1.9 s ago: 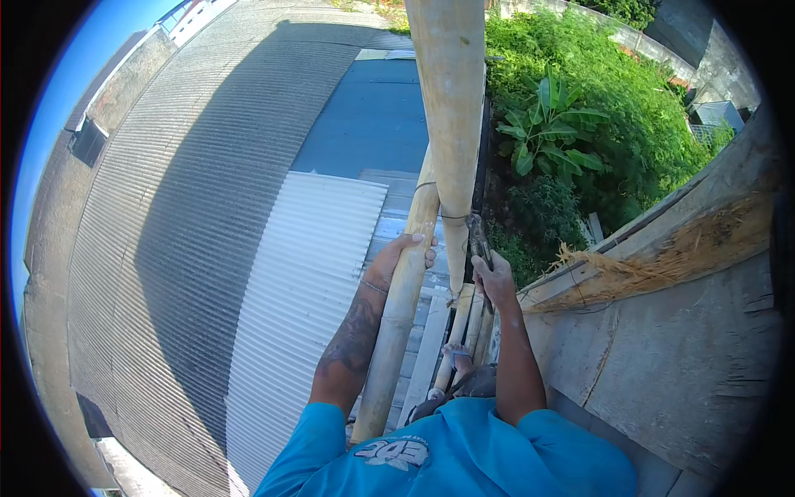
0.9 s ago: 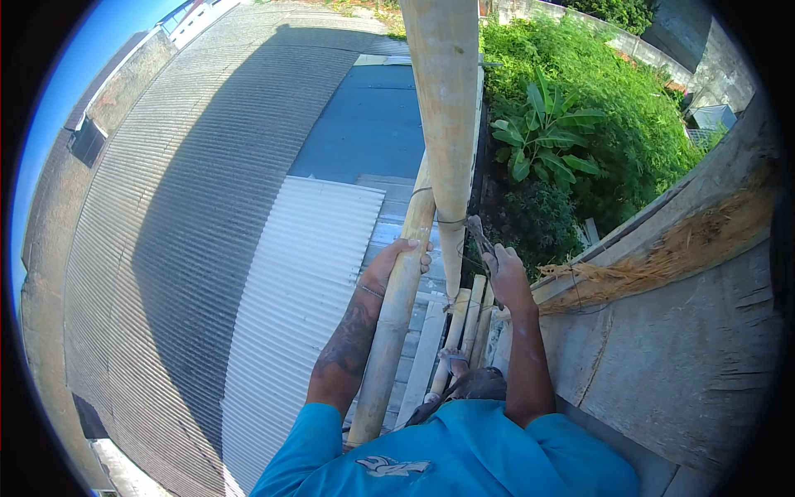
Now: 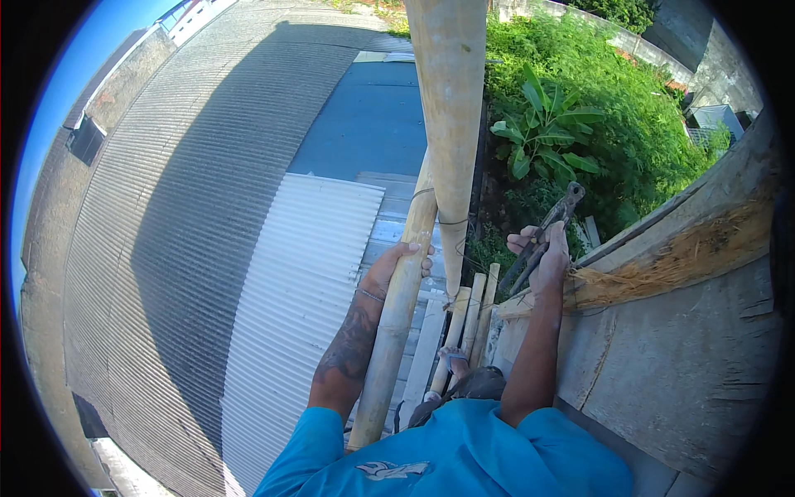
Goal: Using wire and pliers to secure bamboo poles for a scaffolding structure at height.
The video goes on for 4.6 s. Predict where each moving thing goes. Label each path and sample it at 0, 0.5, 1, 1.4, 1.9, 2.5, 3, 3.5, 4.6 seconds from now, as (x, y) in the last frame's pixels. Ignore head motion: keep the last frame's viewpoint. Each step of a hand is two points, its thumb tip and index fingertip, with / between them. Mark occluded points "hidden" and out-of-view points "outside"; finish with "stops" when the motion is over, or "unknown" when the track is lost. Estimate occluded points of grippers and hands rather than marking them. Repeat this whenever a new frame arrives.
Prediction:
dark metal pincer pliers: (544, 234) (490, 270) (488, 267) (494, 261) (492, 258) (487, 270) (487, 255) (496, 237) (478, 254)
right hand: (561, 224)/(538, 222) (499, 264)/(490, 272) (497, 256)/(492, 270) (496, 248)/(495, 262) (478, 267)/(493, 260) (486, 243)/(480, 267) (478, 261)/(491, 242) (484, 232)/(496, 231) (470, 255)/(481, 264)

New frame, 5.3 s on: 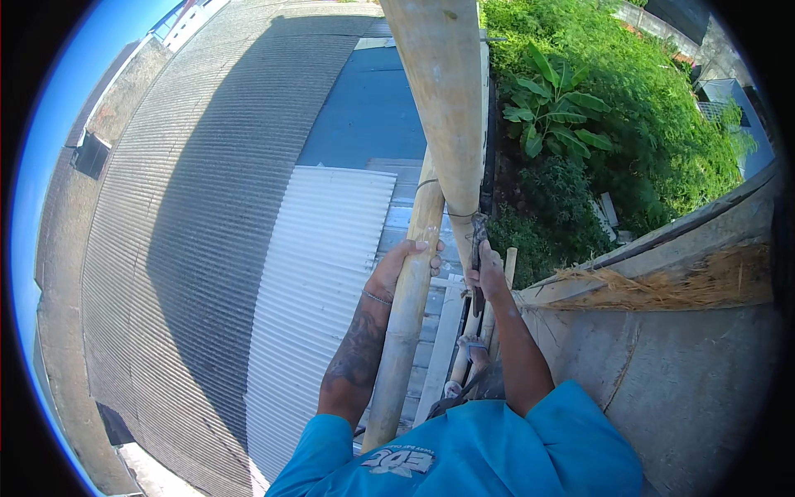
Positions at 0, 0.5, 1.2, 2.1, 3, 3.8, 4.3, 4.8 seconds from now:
dark metal pincer pliers: (478, 258) (487, 265) (488, 259) (489, 244) (490, 261) (480, 246) (494, 284) (500, 270)
left hand: (423, 245)/(438, 243) (420, 244)/(438, 241) (486, 249)/(458, 229) (497, 228)/(492, 246) (499, 257)/(476, 225) (489, 243)/(491, 247) (489, 238)/(494, 248) (481, 243)/(486, 253)
right hand: (484, 242)/(471, 262) (493, 242)/(482, 262) (493, 240)/(485, 261) (491, 281)/(501, 274) (489, 267)/(475, 275) (466, 274)/(458, 264) (496, 282)/(487, 292) (504, 269)/(504, 281)

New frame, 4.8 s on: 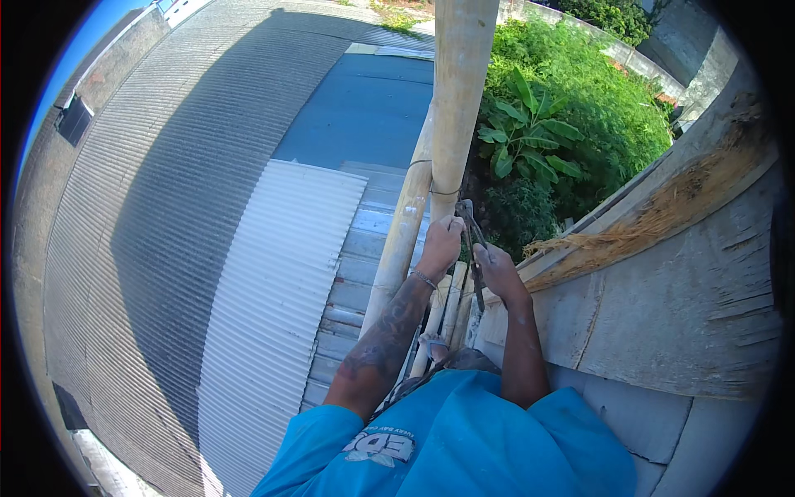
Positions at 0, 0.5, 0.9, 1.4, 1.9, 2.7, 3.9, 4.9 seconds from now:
dark metal pincer pliers: (475, 248) (476, 244) (473, 241) (473, 234) (473, 235) (467, 251) (462, 229) (466, 246)
left hand: (460, 221)/(463, 231) (459, 226)/(462, 237) (460, 223)/(462, 232) (481, 221)/(470, 237) (482, 217)/(472, 237) (469, 206)/(476, 228) (469, 209)/(466, 233) (473, 214)/(476, 228)
right hand: (479, 247)/(477, 260) (473, 240)/(475, 258) (469, 246)/(474, 259) (474, 247)/(481, 255) (478, 259)/(486, 274) (476, 265)/(460, 285) (473, 264)/(456, 284) (477, 261)/(462, 278)

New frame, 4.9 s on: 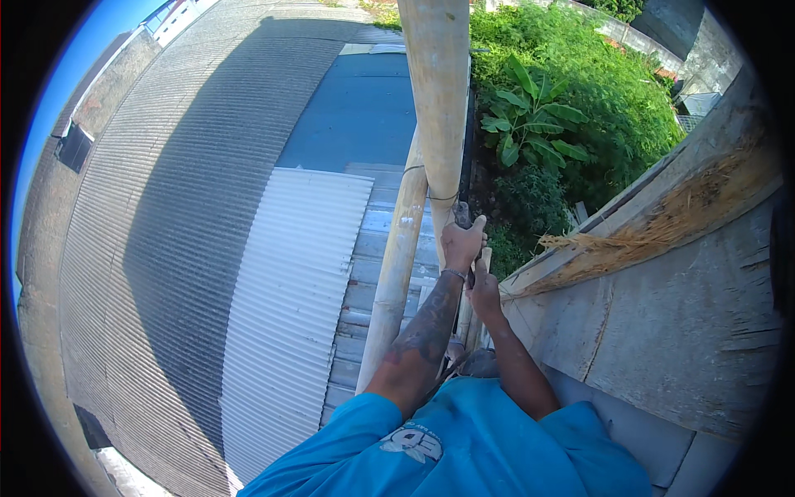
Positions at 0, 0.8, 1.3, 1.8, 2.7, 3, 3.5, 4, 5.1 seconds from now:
dark metal pincer pliers: (467, 248) (458, 233) (457, 230) (464, 248) (456, 256) (453, 234) (488, 234) (416, 224) (407, 302)
left hand: (471, 215)/(476, 229) (464, 214)/(457, 230) (455, 214)/(456, 227) (468, 218)/(462, 231) (468, 217)/(471, 230) (460, 218)/(452, 227) (505, 224)/(498, 220) (380, 192)/(425, 180) (423, 334)/(400, 313)
right hand: (480, 264)/(466, 281) (472, 260)/(454, 282) (475, 263)/(454, 281) (471, 270)/(459, 291) (464, 263)/(450, 284) (463, 275)/(447, 280) (495, 259)/(473, 255) (421, 283)/(430, 246) (403, 267)/(392, 260)

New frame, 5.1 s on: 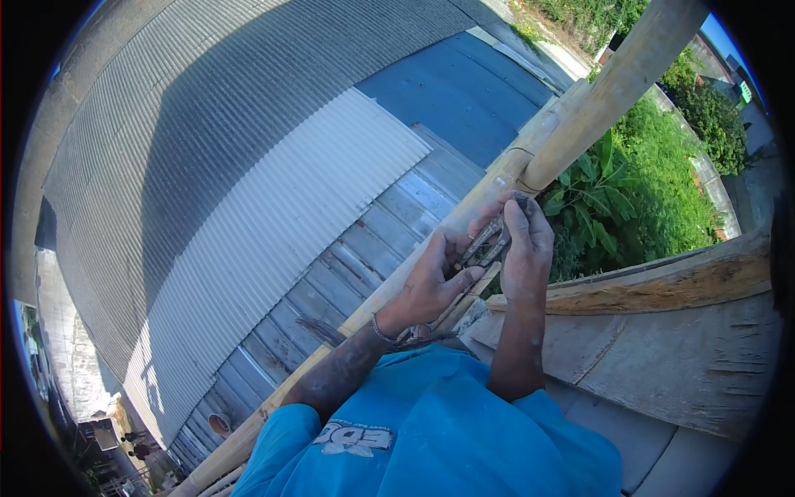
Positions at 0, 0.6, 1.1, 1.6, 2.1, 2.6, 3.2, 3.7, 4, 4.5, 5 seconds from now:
dark metal pincer pliers: (489, 236) (350, 205) (293, 193) (273, 181) (292, 185) (302, 197) (309, 209) (334, 224) (340, 216) (355, 208) (402, 208)
length of thin tie wire: hidden (401, 231) (405, 194) (359, 202) (363, 211) (367, 193) (377, 196) (387, 202) (377, 208) (407, 247) (417, 252)
left hand: (481, 272)/(472, 244) (320, 153)/(331, 174) (254, 170)/(283, 182) (221, 177)/(256, 169) (267, 163)/(299, 154) (286, 169)/(318, 175) (278, 165)/(313, 190) (293, 176)/(334, 206) (300, 175)/(349, 191) (344, 189)/(379, 183) (401, 211)/(408, 178)
right hand: (513, 204)/(500, 197) (417, 253)/(407, 231) (439, 214)/(440, 228) (443, 230)/(457, 204) (348, 199)/(377, 162) (395, 223)/(398, 200) (402, 210)/(395, 189) (425, 196)/(421, 182) (387, 220)/(374, 196) (399, 221)/(400, 203) (394, 197)/(380, 194)

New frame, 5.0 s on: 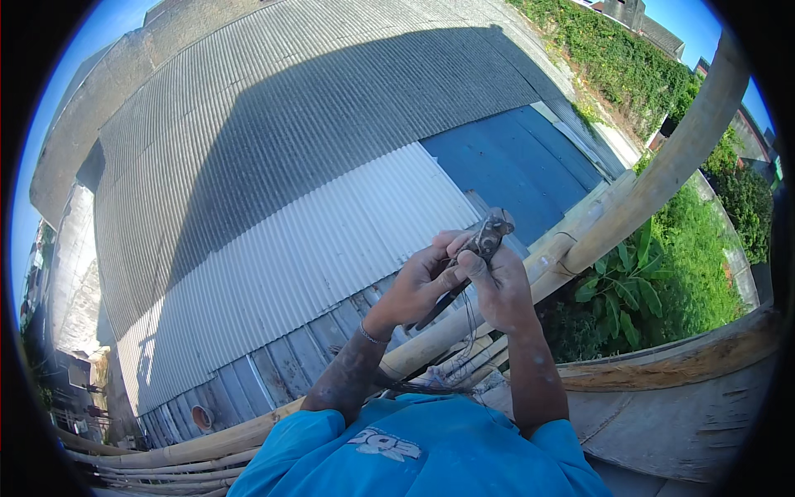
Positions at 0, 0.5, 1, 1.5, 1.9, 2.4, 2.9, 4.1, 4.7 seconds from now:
dark metal pincer pliers: (466, 265) (508, 260) (509, 262) (551, 253) (633, 228) (708, 260) (628, 237) (649, 291) (645, 300)
length of thin tie wire: (468, 304) (480, 278) (482, 244) (490, 217) (576, 180) (578, 169) (576, 221) (564, 323) (591, 289)
left hand: (465, 267)/(473, 242) (479, 263)/(473, 250) (471, 236)/(468, 241) (453, 199)/(466, 220) (564, 151)/(565, 161) (508, 24)/(542, 41) (562, 217)/(554, 209) (473, 360)/(463, 372) (512, 328)/(521, 323)
right hand: (465, 254)/(452, 249) (510, 240)/(506, 235) (498, 248)/(498, 241) (552, 216)/(546, 224) (653, 168)/(625, 156) (751, 235)/(748, 212) (644, 183)/(618, 171) (687, 253)/(676, 252) (690, 279)/(679, 251)

